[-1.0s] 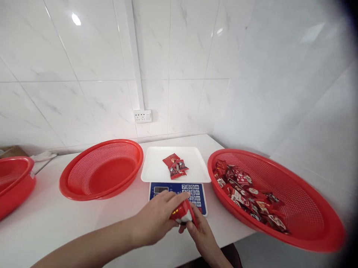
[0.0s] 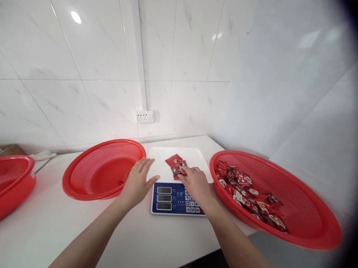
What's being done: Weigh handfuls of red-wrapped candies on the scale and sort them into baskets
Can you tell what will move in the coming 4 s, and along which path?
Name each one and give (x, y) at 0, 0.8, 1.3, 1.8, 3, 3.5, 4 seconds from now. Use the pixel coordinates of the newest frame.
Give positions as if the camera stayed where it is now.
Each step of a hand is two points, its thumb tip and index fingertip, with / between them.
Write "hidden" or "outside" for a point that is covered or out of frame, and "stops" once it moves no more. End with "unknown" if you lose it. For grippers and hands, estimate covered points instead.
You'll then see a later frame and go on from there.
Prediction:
small dark red candy: (182, 165) (183, 166) (185, 165) (155, 173) (111, 175) stops
flat red candy packet: (173, 161) (173, 161) (173, 161) (173, 161) (162, 152) hidden hidden
left hand: (158, 175)/(154, 160) (141, 165)/(144, 161) (151, 179)/(154, 170) (153, 172)/(149, 170) (135, 187)/(134, 169) unknown
right hand: (181, 175)/(179, 169) (185, 169)/(183, 162) (187, 168)/(181, 164) (164, 175)/(163, 166) (163, 156)/(157, 149) (210, 164)/(207, 151) (250, 200)/(240, 183)

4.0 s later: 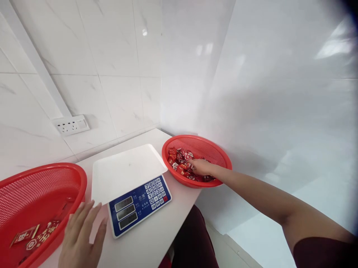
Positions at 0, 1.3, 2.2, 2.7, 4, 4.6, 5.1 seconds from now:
handful of red-wrapped candies: hidden (186, 166) (156, 150) (130, 157) (133, 170) (130, 171) (126, 176)
left hand: (103, 223)/(99, 202) (113, 233)/(116, 220) (122, 235)/(128, 224) (122, 244)/(129, 234) (122, 242)/(129, 233) stops
right hand: (194, 172)/(186, 162) (192, 173)/(183, 166) (150, 151)/(151, 144) (123, 161)/(125, 154) (131, 164)/(133, 160) (123, 155)/(125, 156) (123, 168)/(120, 162)

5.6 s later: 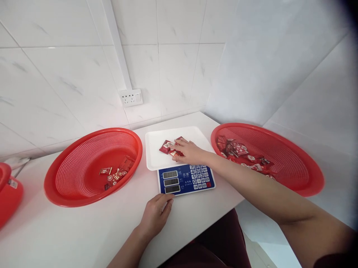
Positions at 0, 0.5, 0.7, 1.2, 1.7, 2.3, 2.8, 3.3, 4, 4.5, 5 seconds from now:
left hand: (170, 201)/(175, 198) (171, 202)/(176, 199) (171, 202)/(177, 200) (170, 200)/(175, 198) (170, 201)/(175, 199) (170, 202)/(175, 200) (171, 201)/(176, 200) (171, 202)/(176, 200) (174, 208)/(178, 208) (180, 217)/(182, 214) (180, 215)/(182, 212)
right hand: (172, 158)/(169, 146) (189, 154)/(185, 141) (202, 159)/(198, 146) (184, 167)/(179, 153) (176, 161)/(175, 146) (176, 161)/(173, 149) (175, 163)/(172, 152) (178, 166)/(172, 156) (229, 152)/(224, 141) unknown

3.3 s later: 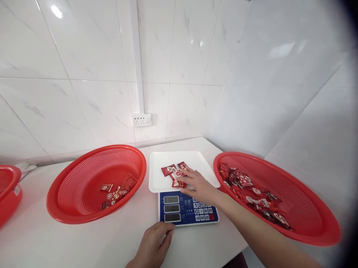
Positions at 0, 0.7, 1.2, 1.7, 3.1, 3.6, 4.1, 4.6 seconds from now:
left hand: (171, 232)/(176, 231) (174, 240)/(179, 242) (180, 254)/(182, 250) (180, 251)/(183, 247) (180, 247)/(182, 242) stops
right hand: (181, 190)/(176, 179) (233, 181)/(228, 170) unknown

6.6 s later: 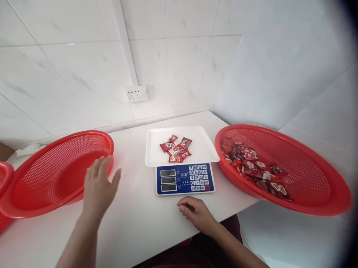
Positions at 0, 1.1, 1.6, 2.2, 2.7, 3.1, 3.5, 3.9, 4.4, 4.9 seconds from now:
handful of red-wrapped candies: (176, 150) (179, 151) (179, 152) (184, 149) (185, 147) (151, 131) (127, 157) (117, 159) stops
small red-wrapped candy: (173, 138) (173, 139) (148, 135) (125, 151) (125, 151) hidden hidden hidden hidden hidden
left hand: (119, 170)/(111, 158) (173, 153)/(178, 143) (147, 138)/(149, 141) (196, 165)/(193, 144) (193, 153)/(187, 148) (159, 133)/(155, 128) (137, 158)/(137, 146) (126, 152)/(126, 148) (169, 191)/(169, 186) (173, 199)/(173, 195)
right hand: (179, 206)/(176, 209) (180, 209)/(177, 210) (180, 209)/(177, 210) (180, 208)/(178, 210) (181, 207)/(177, 208) (181, 208)/(178, 209) (180, 208)/(178, 210) (181, 208)/(178, 210) (245, 170)/(236, 164) (243, 176)/(234, 162)

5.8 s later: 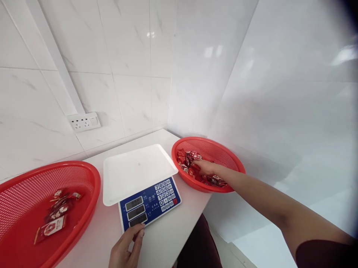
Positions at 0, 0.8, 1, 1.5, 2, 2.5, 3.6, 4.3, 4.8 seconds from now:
handful of red-wrapped candies: (195, 168) (149, 160) (140, 168) (138, 172) stops
right hand: (200, 174)/(191, 166) (145, 164)/(141, 157) (136, 164)/(136, 158) (139, 164)/(141, 158) (147, 161)/(148, 159) (196, 169)/(206, 170) (195, 166)/(194, 165) (178, 171)/(176, 169) (188, 160)/(184, 156)

